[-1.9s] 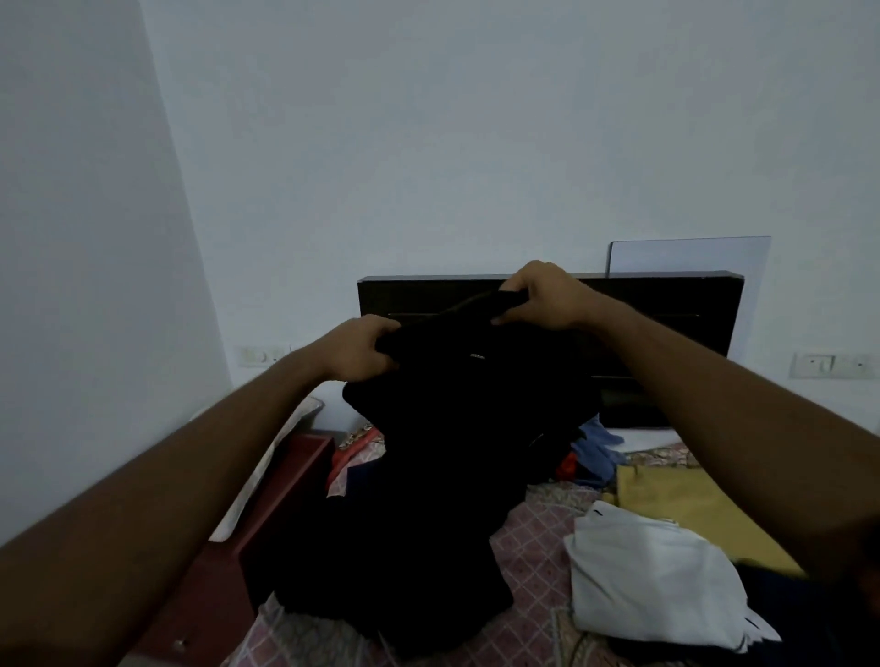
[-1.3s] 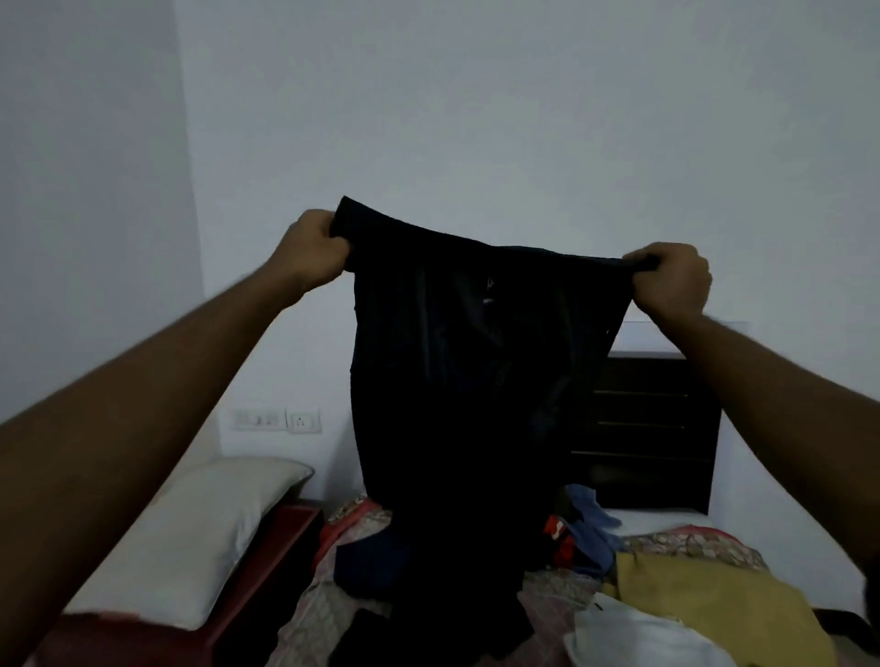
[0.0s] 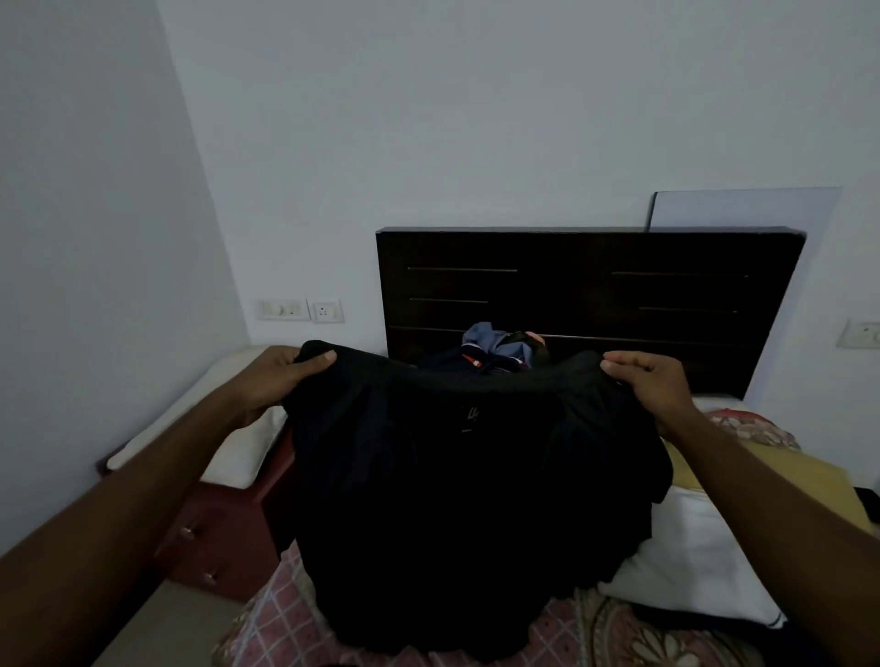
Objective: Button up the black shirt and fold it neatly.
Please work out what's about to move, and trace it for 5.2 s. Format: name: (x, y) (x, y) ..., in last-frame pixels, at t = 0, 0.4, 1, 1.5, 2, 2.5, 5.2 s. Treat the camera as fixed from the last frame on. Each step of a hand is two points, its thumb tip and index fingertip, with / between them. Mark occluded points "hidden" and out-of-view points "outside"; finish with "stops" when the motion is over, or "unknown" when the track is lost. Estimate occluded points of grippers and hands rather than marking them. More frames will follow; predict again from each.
black button-up shirt: (461, 502) (470, 509) (481, 532) (483, 537) (509, 506) (533, 418) (465, 485)
left hand: (343, 353)/(336, 377) (394, 328)/(415, 338) (498, 359)/(515, 369) (503, 400)/(525, 398) (476, 390)/(504, 344) (480, 296)/(487, 298) (439, 419)/(441, 430)
right hand: (604, 371)/(603, 363) (552, 357)/(562, 373) (533, 392)/(507, 453) (533, 428)/(514, 438) (516, 382)/(518, 375) (580, 254)/(568, 229) (538, 443)/(543, 456)

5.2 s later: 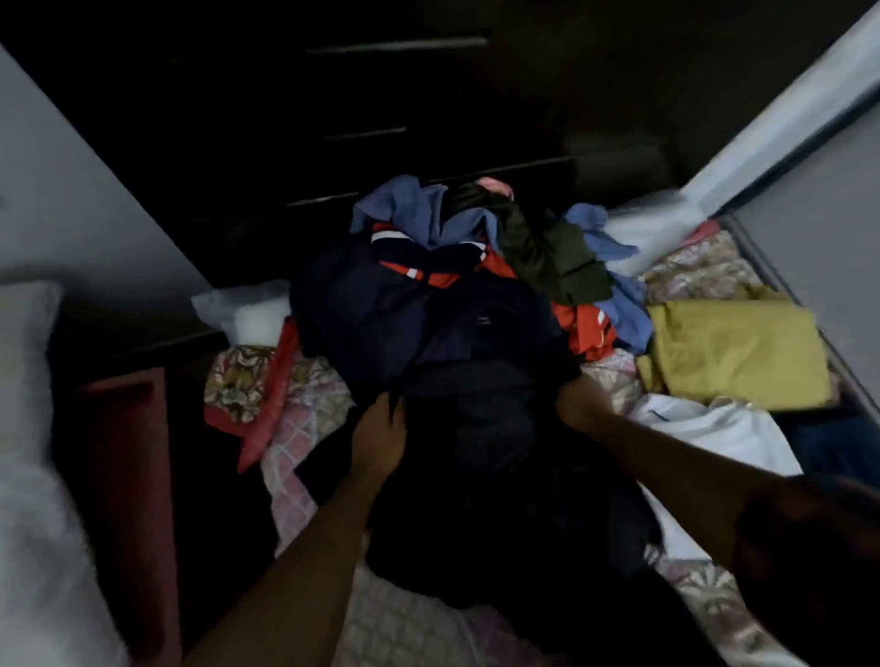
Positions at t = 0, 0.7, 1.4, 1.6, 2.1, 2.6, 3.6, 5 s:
black button-up shirt: (502, 509) (654, 616) hidden hidden hidden outside outside outside
left hand: (401, 403)/(407, 413) (515, 485)/(557, 374) unknown
right hand: (561, 396)/(560, 399) outside unknown

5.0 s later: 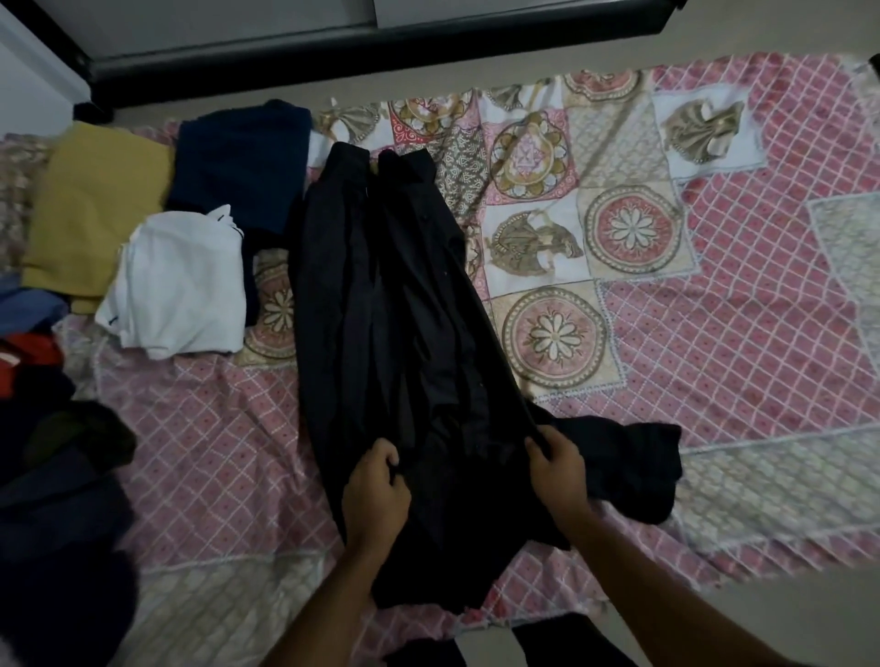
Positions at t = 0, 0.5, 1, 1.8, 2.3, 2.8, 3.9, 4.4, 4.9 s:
left hand: (394, 482)/(395, 469) (440, 571)/(430, 510) (435, 612)/(454, 564) (441, 506)/(425, 500) (435, 510)/(435, 516) (438, 511)/(441, 519) (437, 507)/(428, 501) (440, 509)/(439, 509) (402, 513)/(400, 512)
right hand: (528, 444)/(521, 441) (486, 506)/(512, 475) (519, 517)/(518, 511) (492, 527)/(506, 511) (489, 525)/(498, 515) (465, 518)/(470, 525) (445, 518)/(443, 509) stops

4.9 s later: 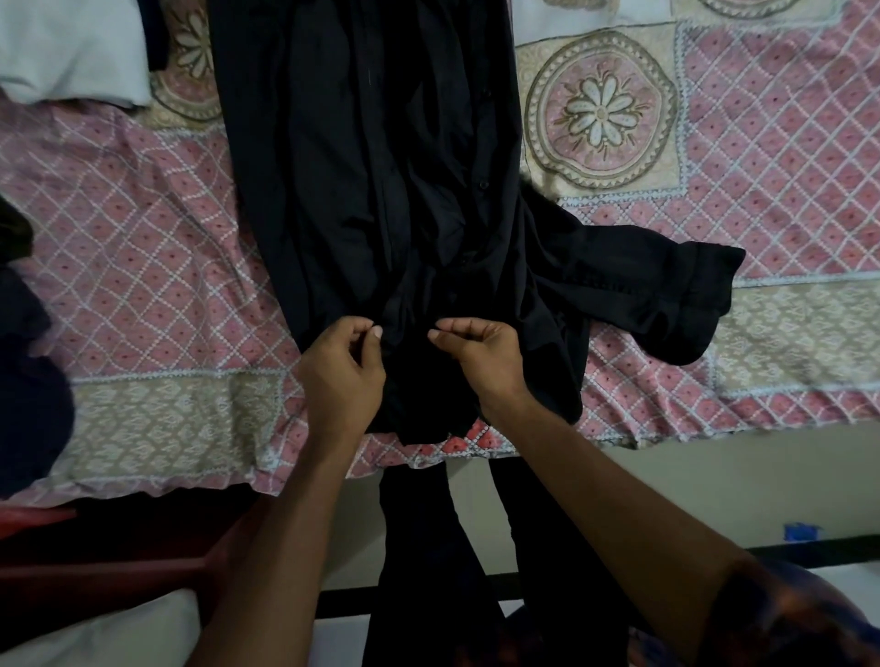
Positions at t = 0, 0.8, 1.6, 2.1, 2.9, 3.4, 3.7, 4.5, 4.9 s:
black button-up shirt: (385, 144) (388, 147) (389, 149) (388, 147) (399, 197) (400, 169) (410, 203) (261, 230) hidden
left hand: (374, 326)/(372, 327) (420, 334)/(419, 332) (418, 336)/(414, 326) (412, 337)/(410, 328) outside outside outside unknown
right hand: (431, 334)/(432, 331) (432, 338)/(436, 331) (431, 341)/(434, 338) (446, 336)/(448, 331) outside outside outside unknown

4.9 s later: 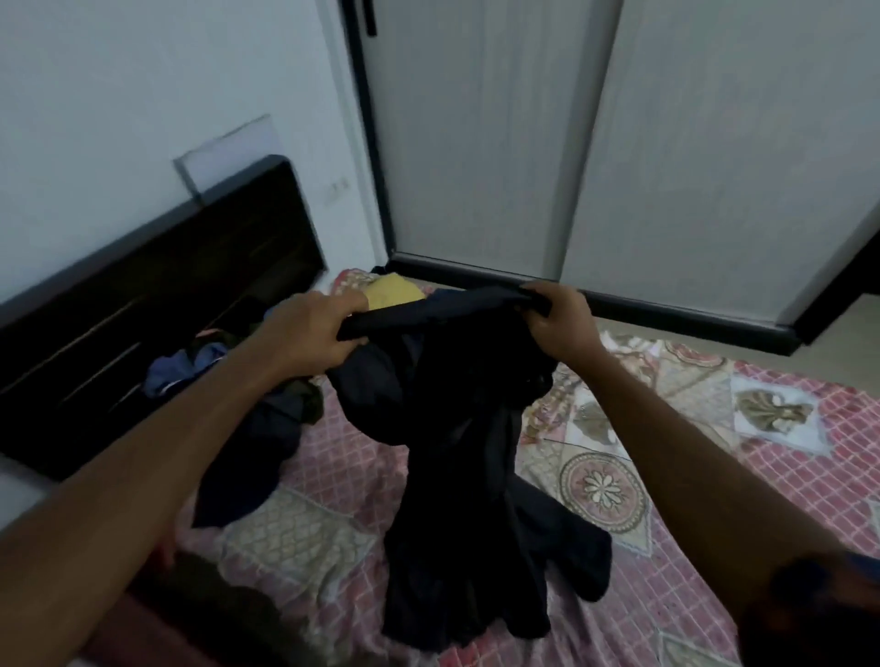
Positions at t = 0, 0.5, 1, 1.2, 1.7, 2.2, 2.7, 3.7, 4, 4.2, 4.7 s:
black button-up shirt: (461, 461) (156, 561) outside outside (259, 616) (408, 357) (478, 252) (470, 437) (474, 436) (486, 421) (478, 449)
left hand: (363, 336)/(364, 321) outside outside outside (237, 278)/(259, 283) (424, 86)/(442, 116) outside (467, 290)/(459, 290) (471, 286)/(470, 289) (463, 277)/(458, 277) (457, 466)/(455, 452)
right hand: (522, 311)/(514, 303) (265, 313)/(262, 330) outside outside (252, 277)/(200, 248) (433, 82)/(398, 85) outside (517, 274)/(515, 287) (546, 307)/(537, 306) (540, 296)/(554, 281) (486, 464)/(496, 453)

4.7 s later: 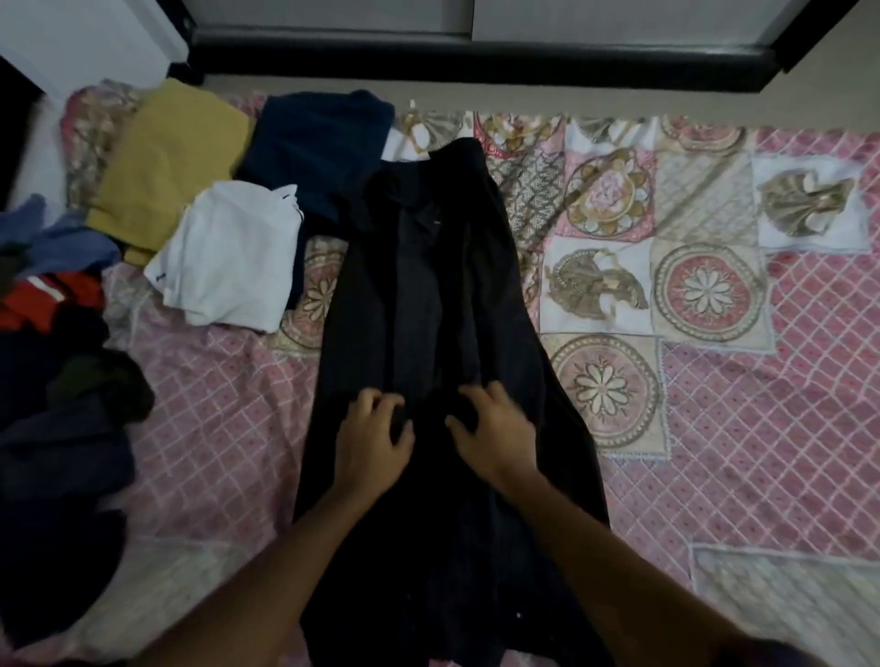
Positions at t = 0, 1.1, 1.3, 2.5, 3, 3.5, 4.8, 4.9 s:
black button-up shirt: (433, 392) (442, 432) (436, 435) (444, 411) (450, 422) stops
left hand: (407, 426)/(398, 404) (372, 591)/(379, 598) (377, 606)/(390, 603) (448, 586)/(437, 558) (440, 575)/(429, 553) (439, 566)/(436, 557) (450, 558)/(443, 553) (450, 561)/(445, 553)
right hand: (450, 417)/(461, 389) (456, 525)/(455, 500) (357, 419)/(369, 408) (498, 590)/(498, 555) (508, 553)/(530, 557) (569, 568)/(544, 540) (543, 610)/(559, 590) (539, 588)/(549, 590)

